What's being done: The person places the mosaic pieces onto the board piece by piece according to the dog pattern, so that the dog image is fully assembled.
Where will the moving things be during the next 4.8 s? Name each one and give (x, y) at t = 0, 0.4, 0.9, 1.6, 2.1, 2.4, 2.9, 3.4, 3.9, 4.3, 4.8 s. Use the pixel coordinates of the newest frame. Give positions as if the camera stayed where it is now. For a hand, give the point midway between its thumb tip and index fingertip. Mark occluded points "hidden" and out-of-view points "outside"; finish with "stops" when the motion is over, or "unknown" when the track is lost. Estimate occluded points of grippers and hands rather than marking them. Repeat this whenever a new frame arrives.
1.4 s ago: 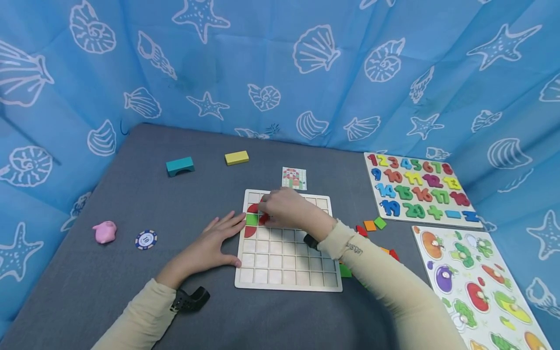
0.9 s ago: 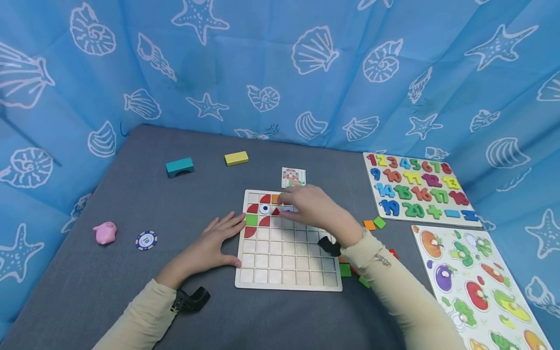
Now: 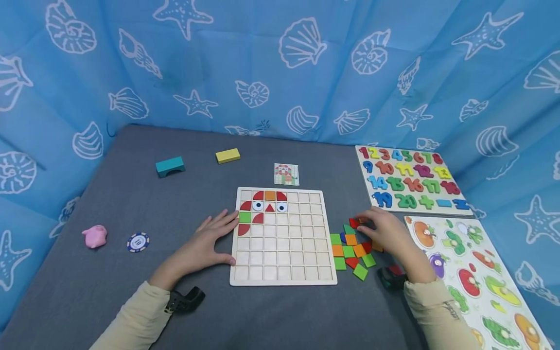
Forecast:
red quarter-circle tile: (354, 223) (353, 222) (349, 221) (345, 217) (341, 216) (282, 225) (257, 229) stops
red quarter-circle tile: hidden hidden hidden hidden hidden (367, 247) (367, 247) (367, 247) (367, 247) (368, 247) (360, 236)
right hand: (361, 224) (355, 225) (352, 220) (347, 218) (340, 218) (286, 228) (260, 232) (287, 221) (370, 223) (372, 247) (362, 234)

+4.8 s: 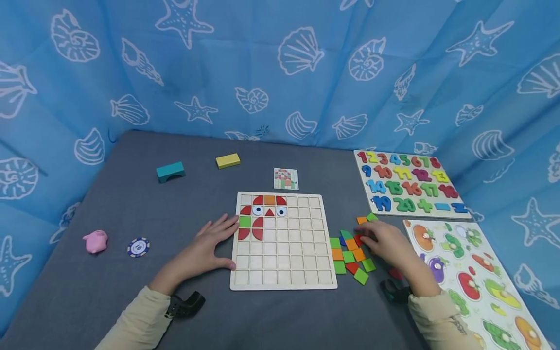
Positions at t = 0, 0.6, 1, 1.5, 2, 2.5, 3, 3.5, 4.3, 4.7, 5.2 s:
red quarter-circle tile: (359, 239) (358, 232) (321, 223) (280, 221) stops
red quarter-circle tile: (386, 251) (386, 251) (386, 251) (386, 251) (386, 251) (386, 249) (387, 248) (384, 246) (384, 252) (365, 237) (285, 233)
right hand: (362, 237) (361, 233) (323, 225) (282, 223) (284, 223) (368, 231) (386, 250) (381, 247) (384, 253) (364, 240) (287, 236)

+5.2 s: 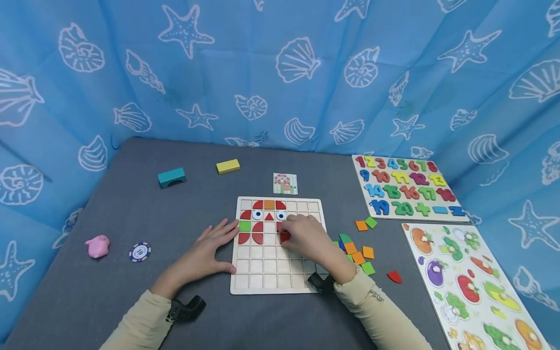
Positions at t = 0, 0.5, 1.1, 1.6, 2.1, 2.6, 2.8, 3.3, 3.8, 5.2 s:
orange square tile: (361, 226) (361, 226) (360, 225) (337, 221) (270, 237) stops
green square tile: (334, 245) (334, 245) (334, 245) (334, 245) (334, 245) (334, 245) (334, 245) (334, 245) (334, 244) (270, 250)
right hand: (286, 239) (282, 238) (355, 225) (339, 225) (274, 240) (284, 238) (318, 236) (360, 251) (338, 244) (286, 248)

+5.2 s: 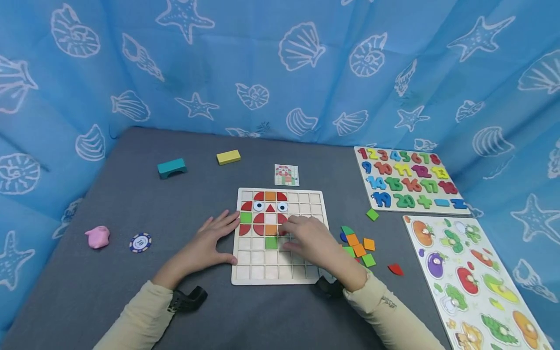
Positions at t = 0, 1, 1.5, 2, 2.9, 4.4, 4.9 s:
green square tile: hidden (349, 248) (313, 246) (272, 255) stops
green square tile: (340, 262) (340, 262) (340, 262) (340, 262) hidden (323, 263) (273, 272)
right hand: (287, 241) (353, 251) (318, 248) (274, 258) (302, 255) (326, 267) (277, 276)

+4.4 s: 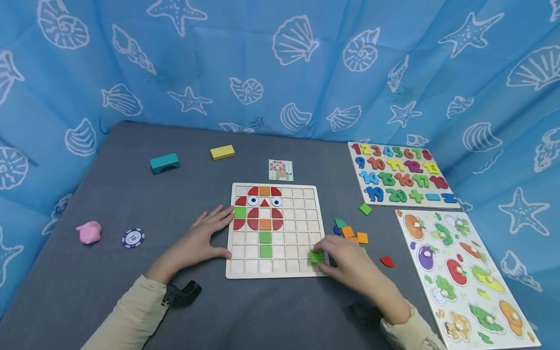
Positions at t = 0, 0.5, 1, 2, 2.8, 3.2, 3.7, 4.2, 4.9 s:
green square tile: (317, 257) (267, 266) stops
orange square tile: (331, 243) (331, 243) (331, 243) (294, 238) (278, 238) stops
orange square tile: (347, 231) (347, 231) (347, 231) (347, 231) (347, 231) (347, 230) (303, 242) (278, 252) (279, 251)
right hand: (319, 260) (272, 270) (290, 256) (296, 242) (334, 229) (351, 233) (306, 244) (281, 254) (354, 243)

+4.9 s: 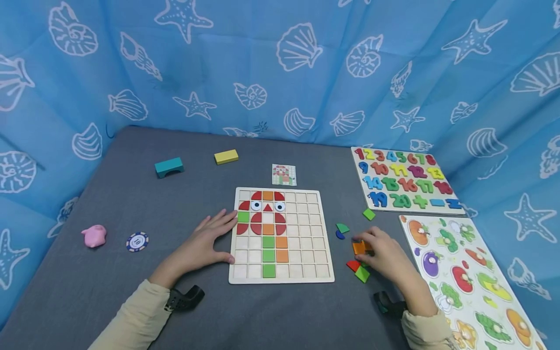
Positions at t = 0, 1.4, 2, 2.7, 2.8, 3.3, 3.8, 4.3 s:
orange square tile: (359, 248) (294, 242) stops
orange square tile: (368, 245) (368, 245) (367, 244) (323, 247) (311, 253) (296, 256) stops
right hand: (358, 248) (295, 245) (364, 241) (324, 250) (313, 255) (296, 260) (311, 249) (345, 229)

